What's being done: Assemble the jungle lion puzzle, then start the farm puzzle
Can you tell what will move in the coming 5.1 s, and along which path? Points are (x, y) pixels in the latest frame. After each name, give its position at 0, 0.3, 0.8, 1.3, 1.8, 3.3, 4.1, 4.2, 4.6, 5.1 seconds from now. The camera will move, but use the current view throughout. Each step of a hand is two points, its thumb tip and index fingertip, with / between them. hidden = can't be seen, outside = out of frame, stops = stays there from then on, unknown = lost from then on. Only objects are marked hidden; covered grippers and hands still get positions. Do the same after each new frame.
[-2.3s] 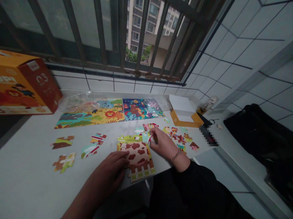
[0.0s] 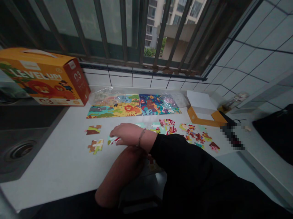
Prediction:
sky puzzle piece with red roof tip: (162, 130) (162, 130) (163, 130) (170, 130) (171, 139) (159, 145) (163, 146) stops
plain light blue puzzle piece: (202, 129) (202, 129) (202, 129) (202, 129) (202, 129) (202, 129) (202, 127) (203, 127) (175, 122) (149, 123)
right hand: (116, 143)/(112, 139) (111, 148)/(108, 142) (163, 135)/(164, 128) (173, 130)/(174, 134) (174, 139)/(176, 140) (161, 150)/(157, 143) (201, 128)/(205, 127) (202, 126)/(205, 126) (176, 121)/(178, 116) (148, 124)/(151, 121)

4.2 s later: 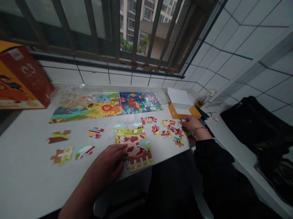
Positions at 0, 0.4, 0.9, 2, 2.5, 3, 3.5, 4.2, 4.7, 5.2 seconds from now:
sky puzzle piece with red roof tip: (144, 145) (144, 145) (144, 145) (144, 145) (144, 145) (145, 147) (116, 129) (107, 131) (106, 130) (108, 128)
plain light blue puzzle piece: (182, 122) (155, 120) (129, 123) (126, 124) stops
left hand: (121, 160)/(129, 158) (120, 160)/(128, 159) (118, 162)/(127, 160) (119, 163)/(127, 160) (119, 163)/(127, 160) (119, 163)/(129, 158) (109, 150)/(108, 141) (100, 150)/(100, 145) (101, 150)/(101, 145) (71, 149)/(76, 145)
right hand: (181, 122)/(183, 122) (157, 119)/(158, 114) (129, 124)/(132, 121) (143, 120)/(142, 122) (136, 127)/(131, 129) (149, 152)/(141, 144) (122, 133)/(115, 123) (113, 134)/(110, 125) (112, 132)/(112, 129) (125, 110)/(125, 114)

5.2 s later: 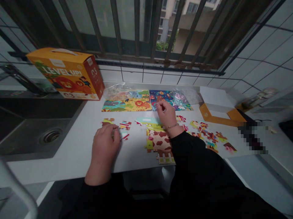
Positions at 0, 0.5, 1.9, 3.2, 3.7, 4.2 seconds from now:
left hand: (117, 131)/(119, 129) (125, 134)/(126, 129) (139, 140)/(140, 134) (150, 146)/(149, 149) stops
right hand: (157, 105)/(157, 108) (174, 154)/(171, 153) (185, 151)/(184, 158) (177, 151)/(182, 159) stops

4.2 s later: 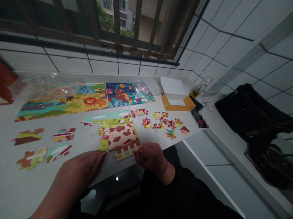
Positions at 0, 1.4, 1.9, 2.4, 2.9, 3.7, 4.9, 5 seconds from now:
brown and green fence puzzle piece: (32, 158) (32, 158) (32, 158) (32, 158) (37, 160) (83, 160) (106, 160) (108, 159)
left hand: (102, 156)/(105, 157) (103, 155)/(105, 158) (109, 158)/(101, 169) (109, 159)/(103, 171) (31, 175)/(38, 155) (83, 163)/(76, 156) (108, 161)/(108, 157) (109, 161)/(110, 157)

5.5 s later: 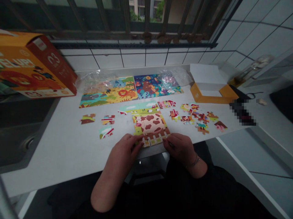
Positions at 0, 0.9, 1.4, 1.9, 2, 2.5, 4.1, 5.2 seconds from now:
brown and green path puzzle piece: (87, 119) (87, 119) (87, 119) (87, 119) (87, 119) (87, 119) (87, 119) (83, 125)
left hand: (140, 143)/(143, 138) (143, 147)/(145, 138) (141, 147)/(144, 139) (142, 147)/(146, 139) (142, 147)/(146, 138) (144, 145)/(146, 137) (112, 135)/(107, 131) (90, 125)/(83, 123)

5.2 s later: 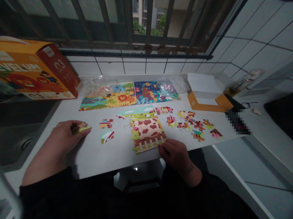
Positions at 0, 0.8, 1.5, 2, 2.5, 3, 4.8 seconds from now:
brown and green path puzzle piece: (82, 128) (129, 146) (133, 147) (134, 148) (137, 147) (132, 149) (132, 149)
left hand: (89, 128)/(83, 126) (132, 146)/(132, 147) (132, 151)/(135, 149) (130, 151)/(134, 151) (132, 150)/(138, 152) (122, 145)/(121, 136) unknown
right hand: (160, 145)/(165, 154) (161, 145)/(165, 153) (160, 143)/(161, 147) (156, 146)/(152, 142) (159, 144)/(156, 142) (170, 125)/(175, 123) (213, 133)/(220, 131)

